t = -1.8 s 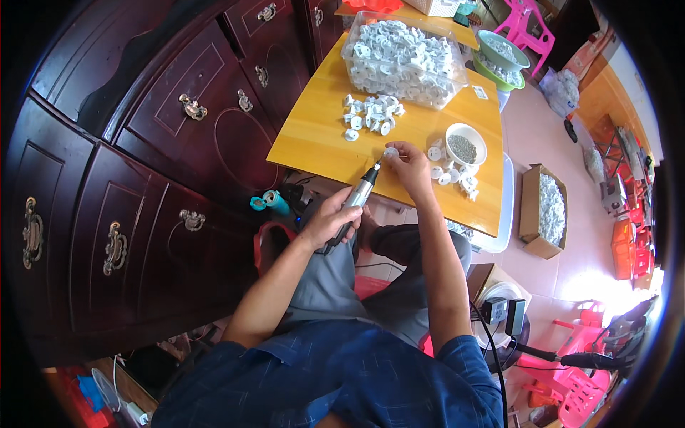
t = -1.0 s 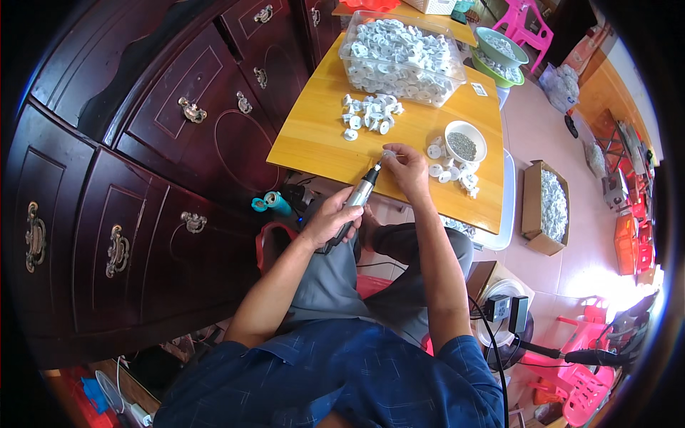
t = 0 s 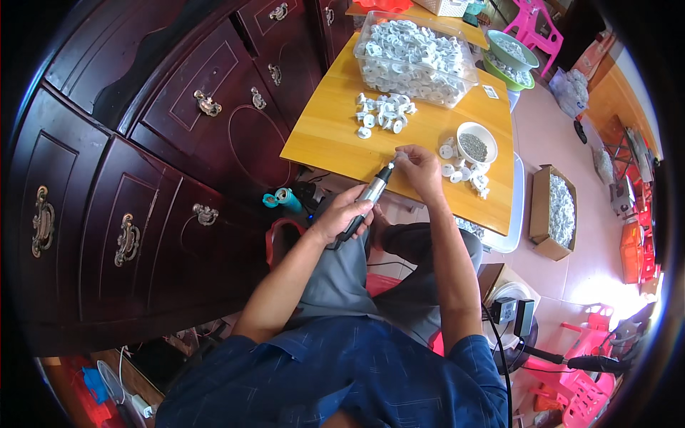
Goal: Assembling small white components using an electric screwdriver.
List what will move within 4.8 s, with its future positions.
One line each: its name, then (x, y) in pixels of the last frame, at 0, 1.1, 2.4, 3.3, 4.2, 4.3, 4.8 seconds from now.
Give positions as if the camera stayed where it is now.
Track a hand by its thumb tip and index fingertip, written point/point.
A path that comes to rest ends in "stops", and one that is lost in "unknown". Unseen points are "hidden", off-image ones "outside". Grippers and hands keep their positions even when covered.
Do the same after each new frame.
small white plastic component: hidden hidden (397, 128) (396, 130) (395, 145) stops
left hand: (371, 201)/(378, 199) (369, 202)/(375, 196) (367, 204)/(375, 201) (360, 202)/(371, 187) (362, 202)/(371, 189) (363, 201)/(371, 189) (365, 198)/(372, 195)
right hand: (399, 158)/(399, 151) (465, 146)/(468, 144) (397, 148)/(394, 145) (396, 132)/(400, 124) (394, 146)/(393, 138) (393, 147)/(393, 138) (392, 152)/(391, 140)

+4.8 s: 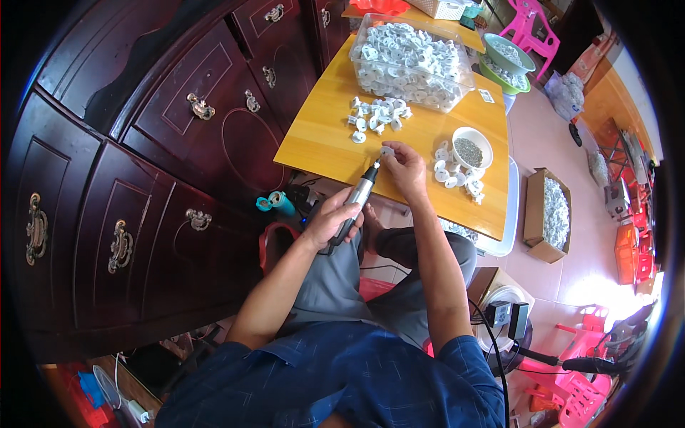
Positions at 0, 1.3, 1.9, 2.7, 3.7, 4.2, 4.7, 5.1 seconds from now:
right hand: (386, 156)/(385, 144) (404, 157)/(403, 149) (463, 148)/(464, 147) (413, 142)/(412, 138) (387, 149)/(386, 146) (387, 149)/(385, 145) (391, 137)/(384, 136) (377, 121)/(389, 126)

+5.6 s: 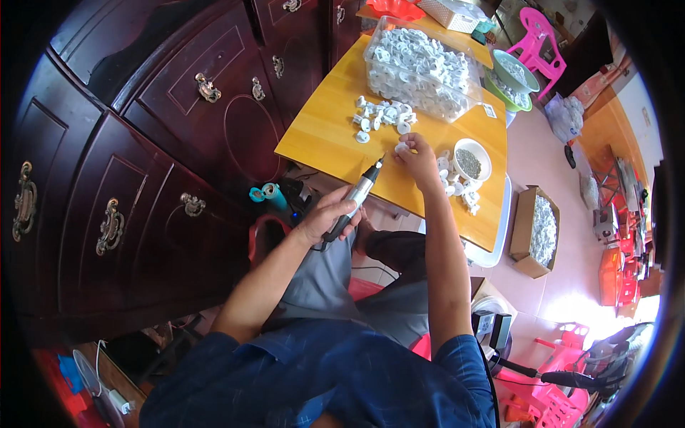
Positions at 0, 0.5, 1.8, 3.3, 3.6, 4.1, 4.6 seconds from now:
silver and black electric screwdriver: (355, 197) (356, 201) (356, 202) (341, 192) (347, 192) stops
small white plastic component: (401, 148) (395, 156) (391, 162) hidden hidden hidden hidden
left hand: (353, 200)/(362, 204) (358, 203)/(364, 206) (358, 201)/(363, 208) (335, 197)/(351, 192) (340, 197)/(354, 194) (340, 196)/(356, 188) (343, 198)/(356, 189)
right hand: (399, 146)/(396, 137) (389, 159)/(390, 149) (386, 164)/(388, 157) (339, 122)/(347, 106) (362, 126)/(365, 118) (443, 130)/(445, 124) (461, 154)/(461, 154)

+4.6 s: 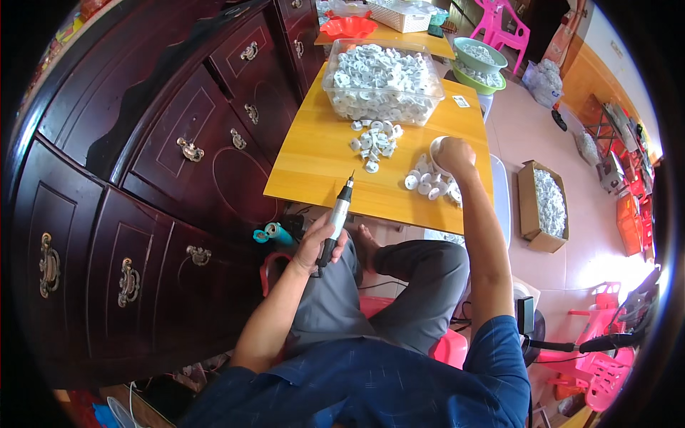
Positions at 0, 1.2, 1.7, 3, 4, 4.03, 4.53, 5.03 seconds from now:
small white plastic component: (371, 167) (371, 167) hidden (370, 174) (372, 177) (372, 177) (374, 178) (406, 176)
left hand: (332, 224)/(345, 213) (343, 229)/(355, 228) (344, 229)/(354, 229) (344, 226)/(352, 229) (348, 224)/(354, 229) (348, 224)/(354, 229) (348, 224)/(354, 230) (340, 222)/(350, 226)
right hand: (442, 152)/(443, 152) (385, 159)/(384, 157) (370, 171)/(369, 167) (373, 173)/(371, 166) (371, 180)/(369, 172) (371, 180)/(369, 172) (370, 181)/(368, 172) (408, 163)/(405, 161)

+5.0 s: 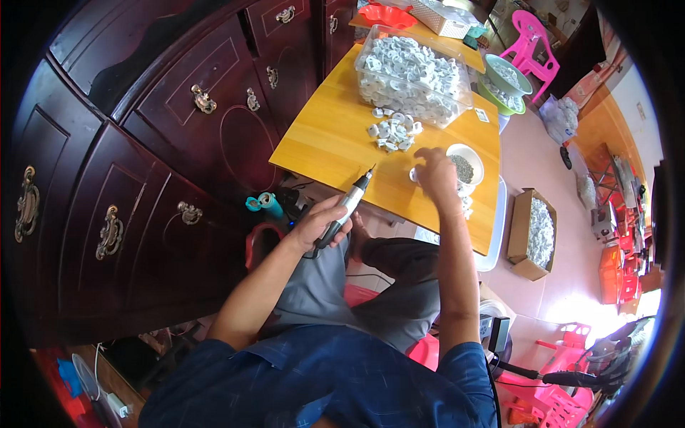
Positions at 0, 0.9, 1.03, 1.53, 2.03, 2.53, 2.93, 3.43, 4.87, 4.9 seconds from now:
small white plastic component: hidden hidden hidden hidden hidden hidden (404, 145) (406, 147) (390, 170) (390, 170)
right hand: (421, 161)/(418, 159) (452, 160)/(456, 160) (453, 160)/(456, 159) (459, 145)/(457, 144) (379, 156)/(379, 155) (382, 159)/(381, 156) (406, 148)/(417, 147) (407, 146)/(412, 141) (387, 171)/(388, 165) (387, 171)/(388, 165)

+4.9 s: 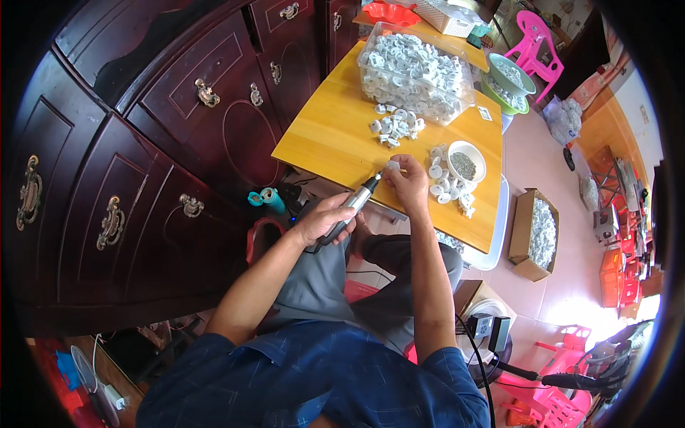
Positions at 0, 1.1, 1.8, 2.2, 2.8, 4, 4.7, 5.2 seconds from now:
silver and black electric screwdriver: (352, 207) (351, 205) (328, 192) (325, 192) (346, 210) stops
small white plastic component: (393, 167) (396, 165) (408, 164) (415, 163) (415, 163) hidden hidden (415, 163)
left hand: (354, 209)/(359, 212) (353, 206)/(358, 211) (320, 188)/(338, 187) (315, 189)/(336, 187) (344, 211)/(357, 211) stops
right hand: (389, 167)/(391, 162) (394, 166)/(394, 160) (390, 166)/(389, 160) (384, 165)/(383, 161) (460, 161)/(465, 159) (402, 159)/(403, 158) (396, 167)/(396, 162) (420, 163)/(425, 154)

